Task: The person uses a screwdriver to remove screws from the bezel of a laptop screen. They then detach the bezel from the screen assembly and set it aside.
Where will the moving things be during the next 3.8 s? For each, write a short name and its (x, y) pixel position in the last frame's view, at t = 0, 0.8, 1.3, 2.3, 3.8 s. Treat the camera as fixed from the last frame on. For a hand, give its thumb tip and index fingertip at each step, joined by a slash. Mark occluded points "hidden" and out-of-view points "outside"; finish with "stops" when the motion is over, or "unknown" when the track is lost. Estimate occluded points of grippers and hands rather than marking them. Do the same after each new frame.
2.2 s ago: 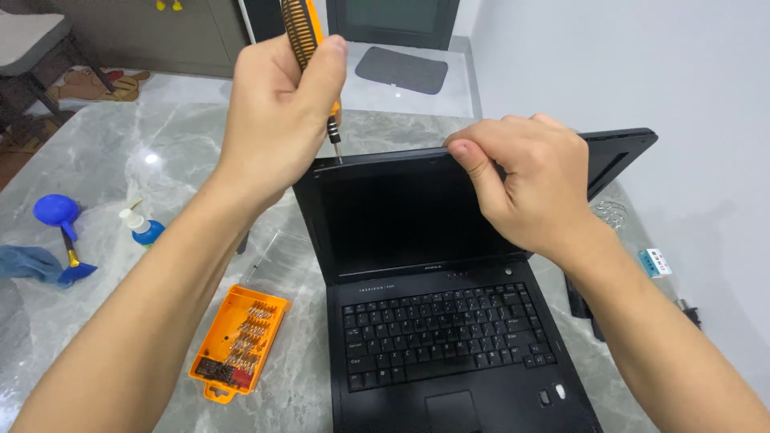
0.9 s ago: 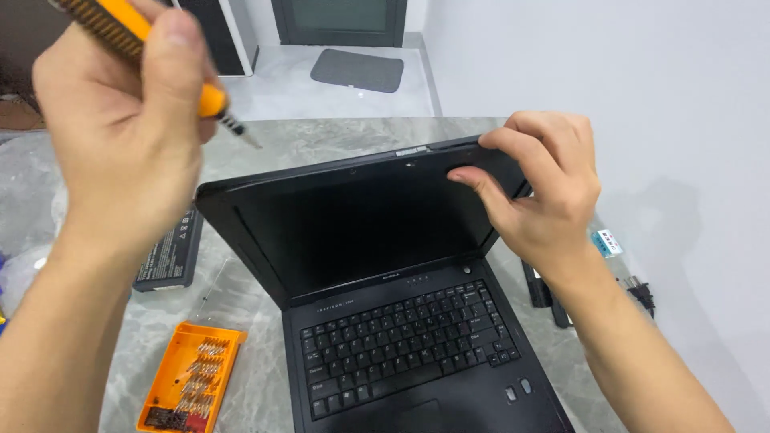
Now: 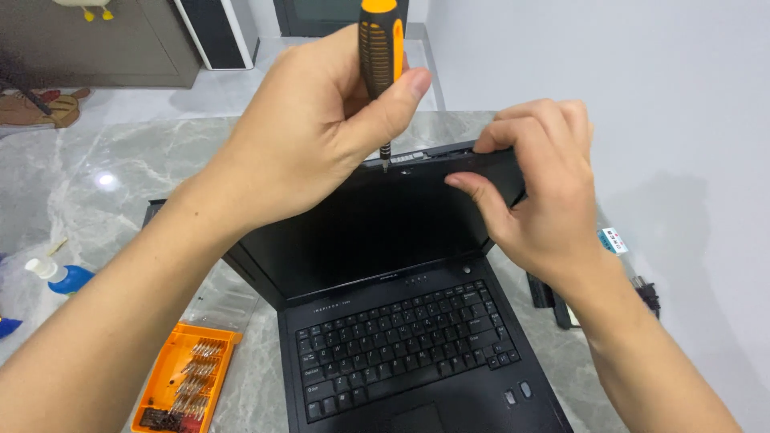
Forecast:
orange and black screwdriver: (381, 75) (395, 84) (394, 85) (346, 71) (312, 71)
left hand: (423, 76)/(378, 109) (438, 100)/(404, 117) (432, 103)/(405, 116) (393, 72)/(359, 99) (353, 58)/(328, 88)
right hand: (445, 170)/(484, 151) (407, 167)/(432, 165) (412, 168)/(434, 167) (411, 168)/(431, 163) (340, 173)/(366, 172)

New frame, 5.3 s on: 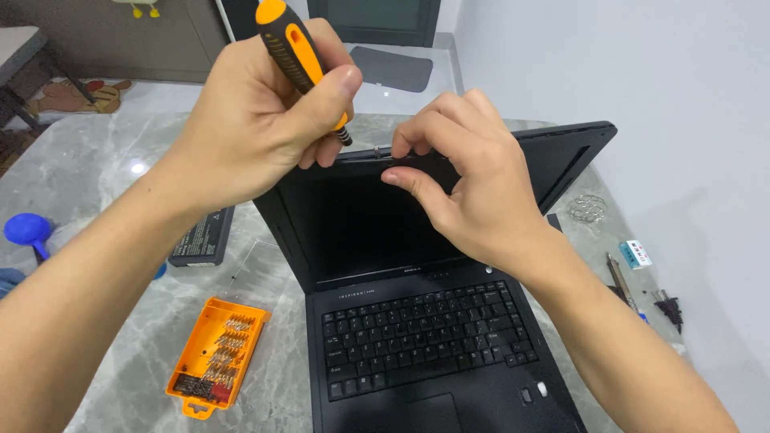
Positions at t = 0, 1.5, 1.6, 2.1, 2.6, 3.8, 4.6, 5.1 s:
orange and black screwdriver: (312, 78) (312, 80) (310, 75) (309, 82) (332, 93) (356, 67) (324, 91) (321, 108)
left hand: (360, 74)/(348, 105) (369, 89)/(360, 98) (365, 88)/(358, 101) (357, 84)/(348, 112) (381, 95)/(365, 121) (396, 78)/(375, 102) (373, 105)/(349, 126) (374, 115)/(350, 132)
right hand: (382, 168)/(402, 162) (365, 135)/(378, 74) (371, 132)/(378, 67) (383, 164)/(389, 154) (370, 176)/(399, 159) (372, 174)/(396, 157) stops

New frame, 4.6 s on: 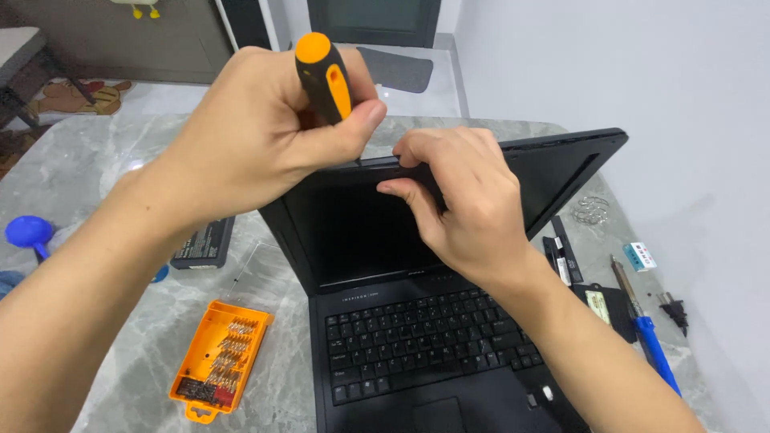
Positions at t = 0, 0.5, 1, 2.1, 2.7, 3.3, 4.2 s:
orange and black screwdriver: (333, 96) (331, 113) (328, 73) (329, 101) (323, 105) (359, 80) (344, 67)
left hand: (384, 110)/(358, 131) (384, 120)/(360, 137) (372, 73)/(340, 125) (384, 110)/(355, 141) (381, 116)/(364, 140) (403, 85)/(363, 126) (385, 67)/(353, 120)

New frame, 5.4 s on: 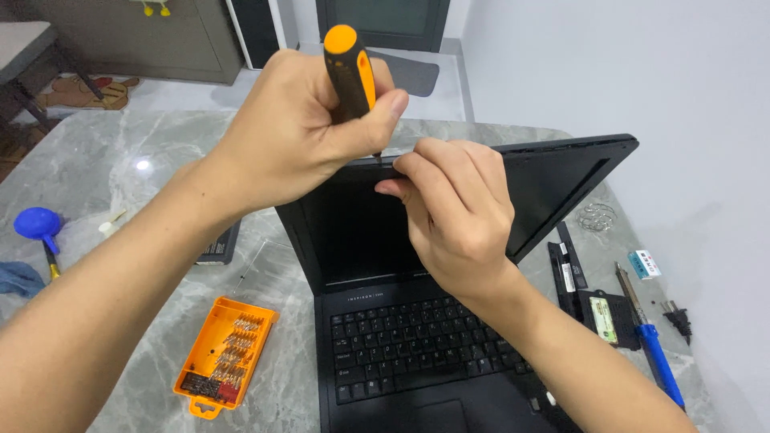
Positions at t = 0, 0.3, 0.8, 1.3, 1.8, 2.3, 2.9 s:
orange and black screwdriver: (357, 90) (367, 116) (361, 72) (346, 75) (355, 68) (352, 80) (218, 101)
left hand: (404, 99)/(365, 139) (416, 124)/(357, 153) (398, 68)/(370, 126) (394, 81)/(357, 130) (394, 70)/(345, 124) (383, 71)/(370, 125) (265, 82)/(279, 141)

